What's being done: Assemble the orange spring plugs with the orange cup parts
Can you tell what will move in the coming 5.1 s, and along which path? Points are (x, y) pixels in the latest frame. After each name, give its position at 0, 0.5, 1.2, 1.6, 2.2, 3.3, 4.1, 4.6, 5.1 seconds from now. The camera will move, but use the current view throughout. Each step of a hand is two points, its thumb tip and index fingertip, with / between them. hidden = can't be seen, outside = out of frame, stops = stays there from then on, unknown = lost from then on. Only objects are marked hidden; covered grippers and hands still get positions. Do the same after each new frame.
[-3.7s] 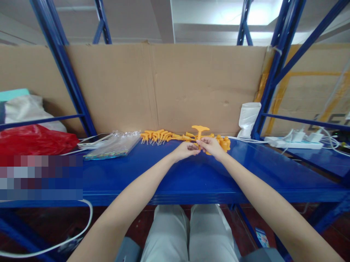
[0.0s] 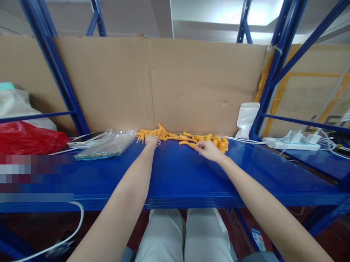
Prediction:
orange T-handle corkscrew plug: (183, 143) (183, 142) (184, 142) (187, 147) (181, 152) (183, 137) (181, 134) (181, 133) (185, 133)
orange cup sleeve: (194, 146) (194, 146) (195, 147) (197, 151) (193, 152) (198, 137) (197, 135) (198, 134) (203, 136)
left hand: (157, 134)/(156, 133) (180, 141)/(180, 141) (182, 144)/(183, 144) (184, 148)/(188, 145) (178, 154)/(181, 153) (183, 140)/(185, 135) (184, 133)/(182, 131) (184, 131)/(181, 129) (187, 133)/(185, 130)
right hand: (194, 147)/(195, 151) (199, 145)/(197, 150) (198, 146)/(197, 151) (198, 148)/(197, 153) (196, 150)/(194, 149) (196, 136)/(199, 136) (199, 131)/(202, 134) (200, 131)/(203, 134) (208, 124)/(204, 138)

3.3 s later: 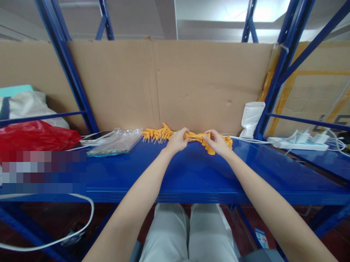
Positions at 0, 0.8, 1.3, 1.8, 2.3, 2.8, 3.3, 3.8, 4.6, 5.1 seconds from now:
orange cup sleeve: (203, 136) (202, 134) (203, 132) (208, 135) (208, 136) (210, 135) (206, 141) (205, 135) stops
left hand: (188, 138)/(189, 134) (189, 132)/(187, 130) (189, 130)/(186, 128) (192, 131)/(190, 128) (194, 133)/(193, 131) (195, 133)/(194, 132) (190, 134)/(190, 132) stops
right hand: (200, 135)/(203, 135) (203, 130)/(206, 133) (204, 130)/(207, 133) (213, 123)/(208, 137) (211, 128)/(212, 138) (214, 126)/(219, 137) (198, 142)/(202, 144) (202, 137)/(202, 134) (202, 138)/(201, 134) (206, 138)/(205, 135)

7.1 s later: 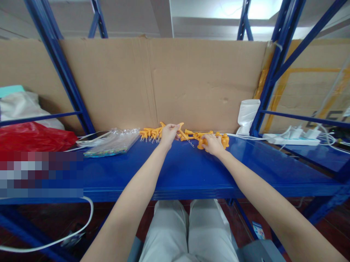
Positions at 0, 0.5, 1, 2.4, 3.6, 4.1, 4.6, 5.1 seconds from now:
orange T-handle corkscrew plug: (180, 130) (181, 130) (191, 135) (199, 129) (182, 129) (161, 131) (146, 132) (145, 133)
left hand: (180, 124)/(178, 127) (182, 130)/(180, 131) (194, 134)/(190, 137) (200, 143)/(199, 144) (184, 135)/(184, 137) unknown
right hand: (203, 144)/(201, 140) (203, 142)/(200, 138) (194, 140)/(192, 144) (197, 135)/(199, 141) (197, 140)/(196, 144) (196, 141)/(195, 145) stops

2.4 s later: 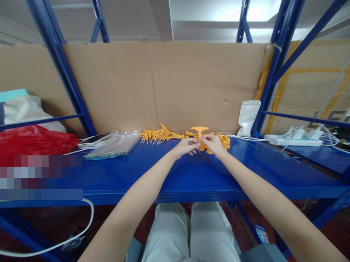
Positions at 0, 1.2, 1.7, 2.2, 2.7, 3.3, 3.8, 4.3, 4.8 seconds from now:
orange T-handle corkscrew plug: (200, 131) (183, 131) (161, 132) (147, 133) (146, 134) (147, 135) (143, 138) stops
left hand: (201, 144)/(200, 146) (185, 137)/(185, 139) unknown
right hand: (198, 137)/(200, 142) (198, 141)/(197, 146) (197, 143)/(196, 147) (196, 144)/(195, 148) (196, 144)/(195, 148) (196, 143)/(196, 147) (201, 140)/(199, 144) stops

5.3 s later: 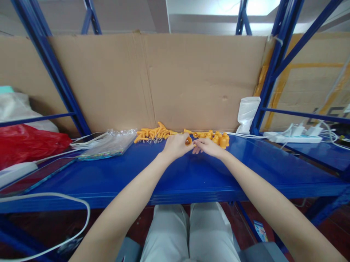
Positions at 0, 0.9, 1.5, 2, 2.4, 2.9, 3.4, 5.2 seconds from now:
orange T-handle corkscrew plug: (185, 138) (188, 137) (183, 132) (186, 135) (187, 134) (186, 133) (186, 135) (183, 131)
orange cup sleeve: (189, 141) (200, 141) (201, 135) (203, 136) (205, 135) (205, 134) (205, 134) (201, 134)
left hand: (191, 143)/(187, 142) (186, 141)/(189, 139) (180, 134)/(184, 132) (186, 137)/(186, 141) (189, 136)/(187, 138) (188, 135)/(185, 139) (191, 134)/(187, 135) (181, 132)/(182, 130)
right hand: (191, 141)/(191, 149) (196, 143)/(191, 135) (201, 127)/(202, 137) (206, 132)/(207, 138) (209, 130)/(211, 137) (209, 129)/(211, 136) (210, 128)/(214, 136) (203, 125)/(203, 136)

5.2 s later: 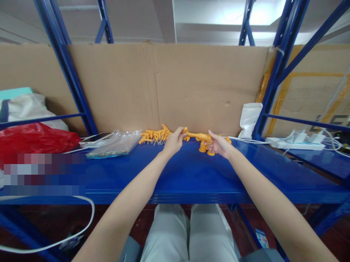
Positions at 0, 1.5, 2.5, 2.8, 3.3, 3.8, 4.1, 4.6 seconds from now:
right hand: (206, 129)/(205, 139) (200, 137)/(204, 139) (197, 141)/(201, 138) (204, 129)/(206, 138) (202, 134)/(205, 136) (203, 139)/(204, 133) (204, 141)/(203, 134) (207, 142)/(204, 137)

